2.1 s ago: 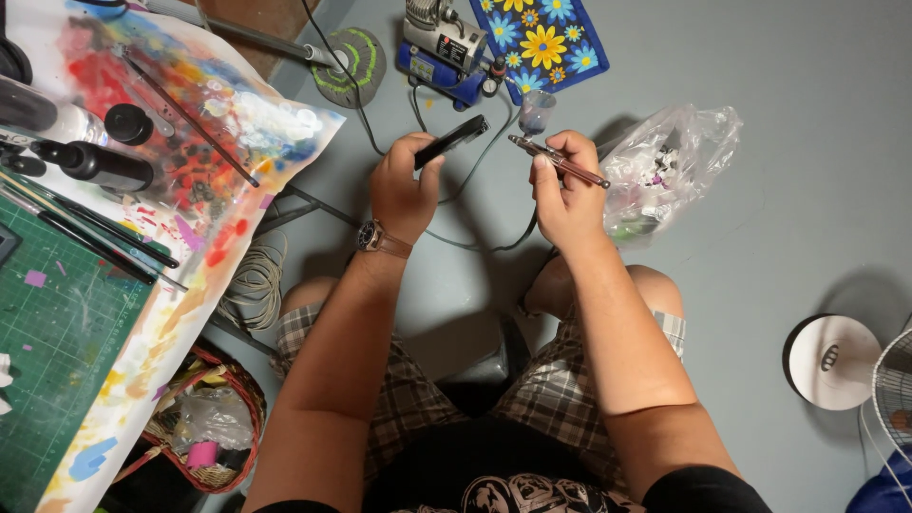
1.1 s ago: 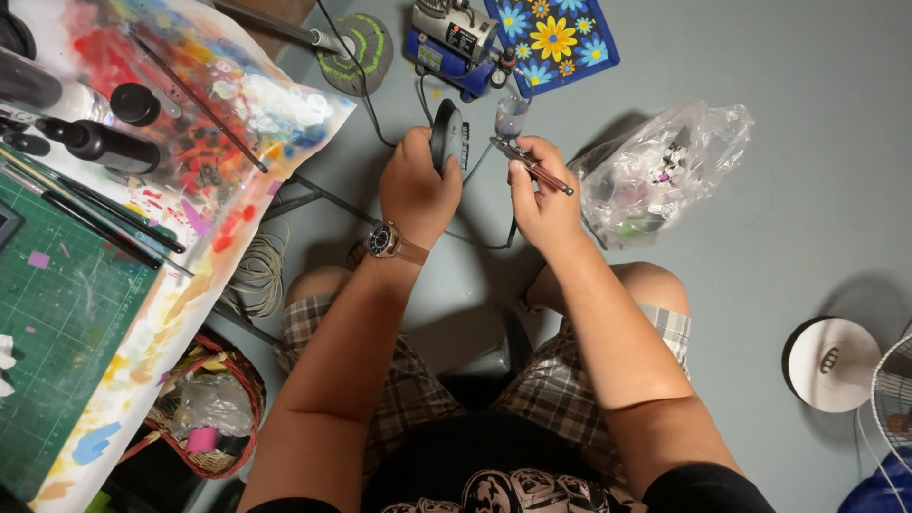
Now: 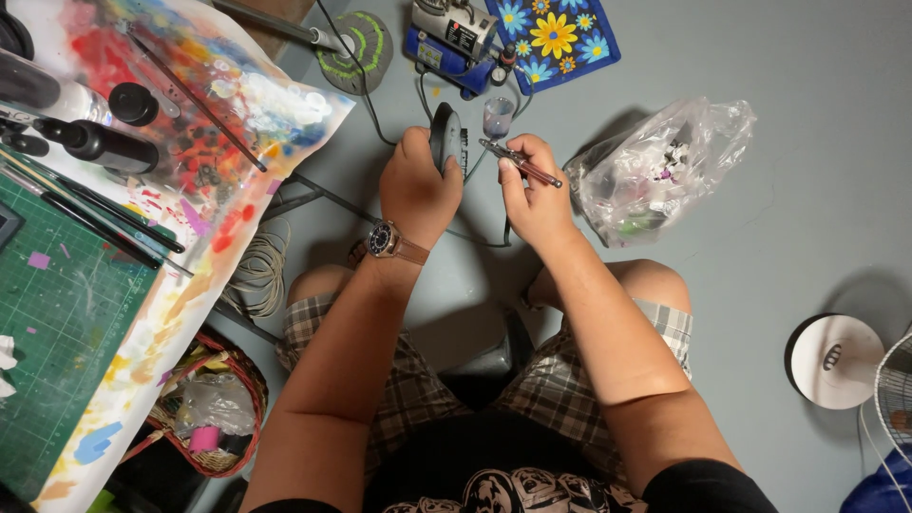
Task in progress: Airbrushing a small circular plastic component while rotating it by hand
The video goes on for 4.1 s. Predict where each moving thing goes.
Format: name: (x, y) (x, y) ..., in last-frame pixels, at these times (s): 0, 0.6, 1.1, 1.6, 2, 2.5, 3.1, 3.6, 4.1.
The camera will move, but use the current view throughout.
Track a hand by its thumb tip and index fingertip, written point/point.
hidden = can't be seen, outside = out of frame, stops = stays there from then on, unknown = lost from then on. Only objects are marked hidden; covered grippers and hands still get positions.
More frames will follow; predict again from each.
right hand: (506, 162)/(510, 147) (503, 165)/(509, 150) (503, 164)/(507, 150) (500, 166)/(506, 151) (501, 165)/(506, 151) (497, 169)/(502, 154) (496, 170)/(501, 155) (496, 172)/(501, 156) (493, 177)/(497, 163)

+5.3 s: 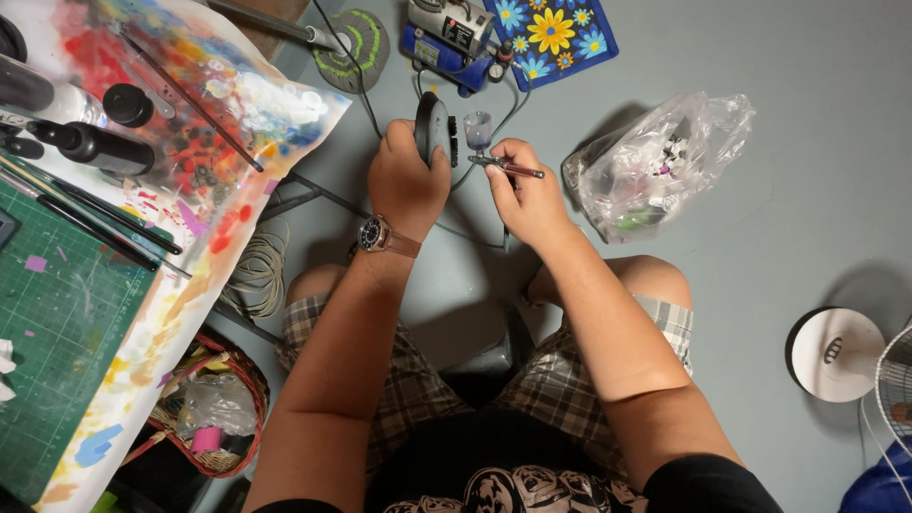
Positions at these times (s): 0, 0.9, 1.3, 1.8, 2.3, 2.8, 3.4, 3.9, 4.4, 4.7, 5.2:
black-rimmed gray oval plastic base: (433, 130) (436, 133) (441, 144) (436, 123) (454, 141) (453, 145) (456, 148) (461, 153) (465, 159) stops
red-handled airbrush with paint cup: (503, 165) (514, 161) (529, 152) (575, 141) (554, 148) (553, 150) (554, 150) (553, 149) (551, 151) (546, 153) (535, 158)
left hand: (434, 151)/(414, 129) (438, 153)/(418, 132) (434, 150)/(415, 131) (421, 124)/(409, 117) (439, 136)/(429, 118) (439, 140)/(428, 119) (442, 143)/(432, 120) (446, 148)/(439, 125) (450, 156)/(442, 132) (454, 158)/(448, 135) (457, 161)/(451, 138)
right hand: (493, 170)/(496, 156) (500, 161)/(505, 148) (519, 151)/(527, 127) (561, 138)/(567, 115) (542, 146)/(545, 130) (541, 146)/(547, 133) (540, 146)/(548, 133) (538, 148)/(547, 134) (537, 149)/(544, 134) (530, 152)/(538, 137) (522, 156)/(529, 141)

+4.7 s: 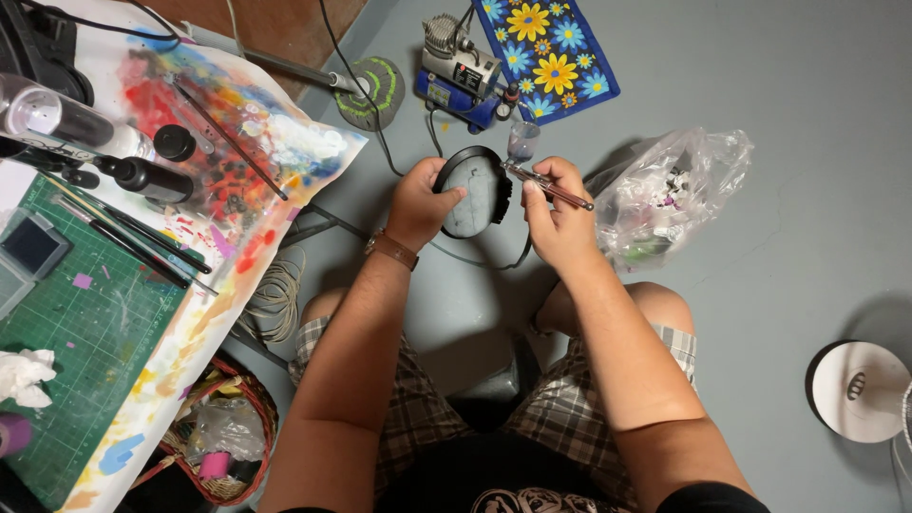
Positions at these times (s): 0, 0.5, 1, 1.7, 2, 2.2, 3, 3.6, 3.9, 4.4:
black-rimmed gray oval plastic base: (472, 191) (472, 194) (461, 176) (462, 198) (461, 205) (460, 204) (462, 206) (464, 209) (465, 213) (466, 217)
red-handled airbrush with paint cup: (546, 184) (536, 189) (574, 170) (564, 171) (553, 177) (549, 179) (550, 178) (549, 179) (547, 180) (542, 181)
left hand: (462, 190)/(456, 169) (465, 192)/(459, 171) (453, 169)/(442, 164) (450, 181)/(444, 173) (443, 182)/(439, 173) (444, 183)/(440, 171) (450, 184)/(442, 173) (452, 189)/(446, 176) (453, 193)/(448, 178) (455, 196)/(453, 181)
right hand: (532, 183)/(538, 170) (524, 187)/(530, 173) (561, 171)/(568, 148) (551, 173)/(553, 154) (542, 180)/(541, 162) (538, 181)/(537, 164) (539, 180)/(541, 164) (536, 179)/(540, 164) (534, 181)/(537, 165) (530, 184)/(532, 168)

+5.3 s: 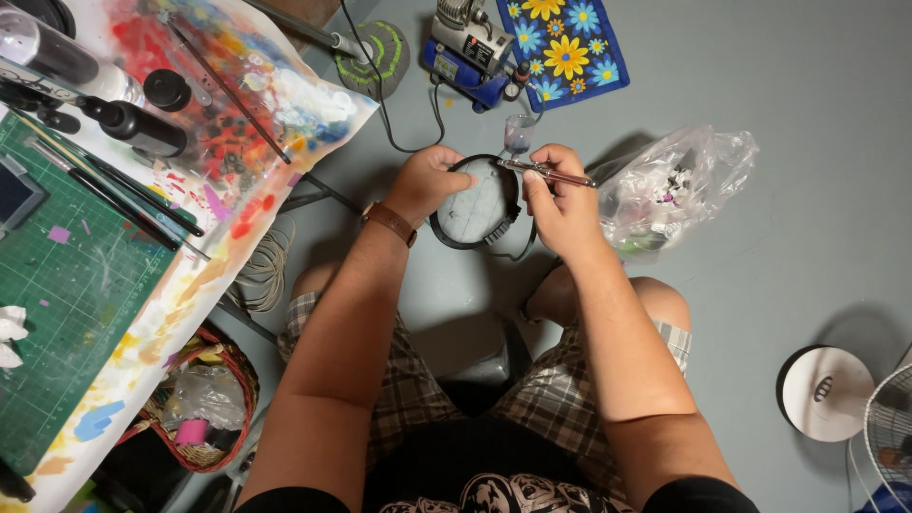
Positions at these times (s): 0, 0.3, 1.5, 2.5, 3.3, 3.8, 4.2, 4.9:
black-rimmed gray oval plastic base: (475, 201) (474, 201) (455, 149) (452, 146) (450, 144) stops
red-handled airbrush with paint cup: (544, 172) (544, 173) (562, 166) (558, 168) stops
left hand: (470, 179)/(467, 163) (469, 180)/(468, 164) (438, 146)/(430, 140) (432, 144)/(423, 140) (431, 141)/(420, 136) stops
right hand: (531, 173)/(535, 157) (532, 172)/(536, 155) (548, 166)/(550, 149) (545, 168)/(549, 152) stops

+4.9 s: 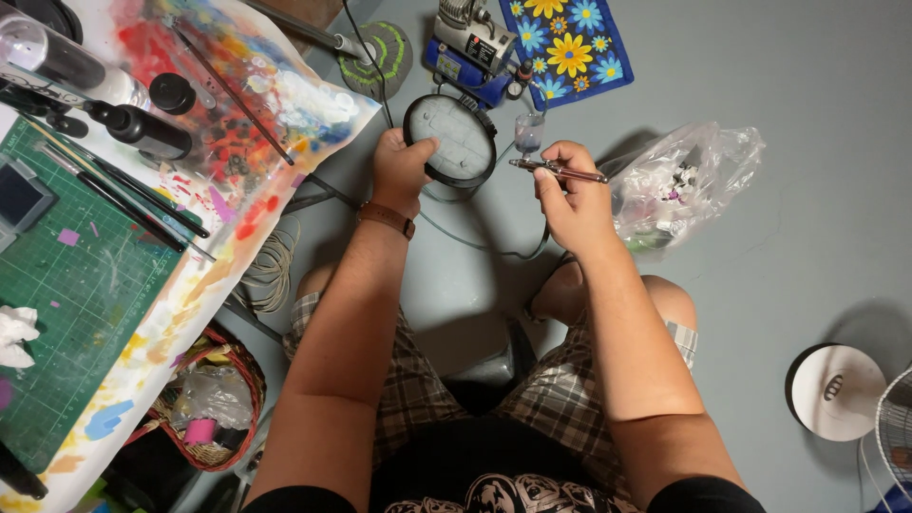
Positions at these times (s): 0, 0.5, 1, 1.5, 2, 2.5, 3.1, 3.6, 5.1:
black-rimmed gray oval plastic base: (449, 140) (441, 131) (444, 135) (451, 132) (454, 135) (453, 133) (452, 134) (451, 134) (451, 119)
red-handled airbrush with paint cup: (557, 170) (569, 163) (565, 162) (568, 160) (571, 157) (567, 159) (560, 166) (550, 170) (570, 162)
right hand: (543, 169)/(546, 155) (555, 164)/(560, 140) (553, 162)/(555, 142) (555, 159)/(558, 141) (559, 156)/(565, 142) (554, 158)/(560, 144) (544, 165)/(549, 150) (535, 170)/(540, 156) (555, 161)/(560, 140)

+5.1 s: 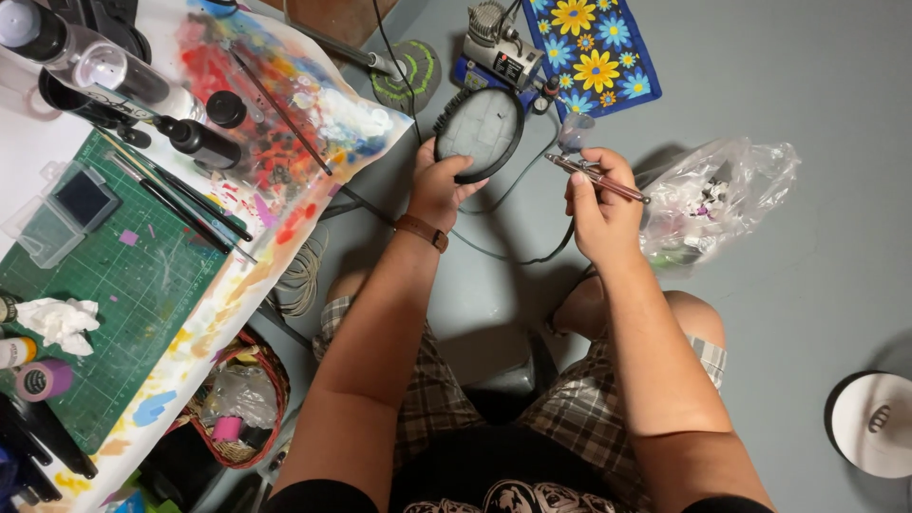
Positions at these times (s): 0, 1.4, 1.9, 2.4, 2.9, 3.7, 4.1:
black-rimmed gray oval plastic base: (479, 134) (478, 107) (523, 134) (551, 159) (497, 121) (502, 137) (505, 139)
red-handled airbrush with paint cup: (596, 177) (609, 194) (630, 162) (636, 162) (639, 170) (611, 173) (613, 172)
left hand: (471, 155)/(445, 135) (463, 142)/(444, 107) (514, 175)/(476, 133) (532, 185)/(521, 158) (479, 145)/(471, 131) (490, 149)/(481, 138) (491, 149)/(483, 140)
right hand: (580, 175)/(586, 155) (595, 193)/(606, 184) (586, 167)/(631, 153) (580, 170)/(641, 155) (626, 165)/(643, 150) (598, 172)/(606, 157) (601, 171)/(611, 156)

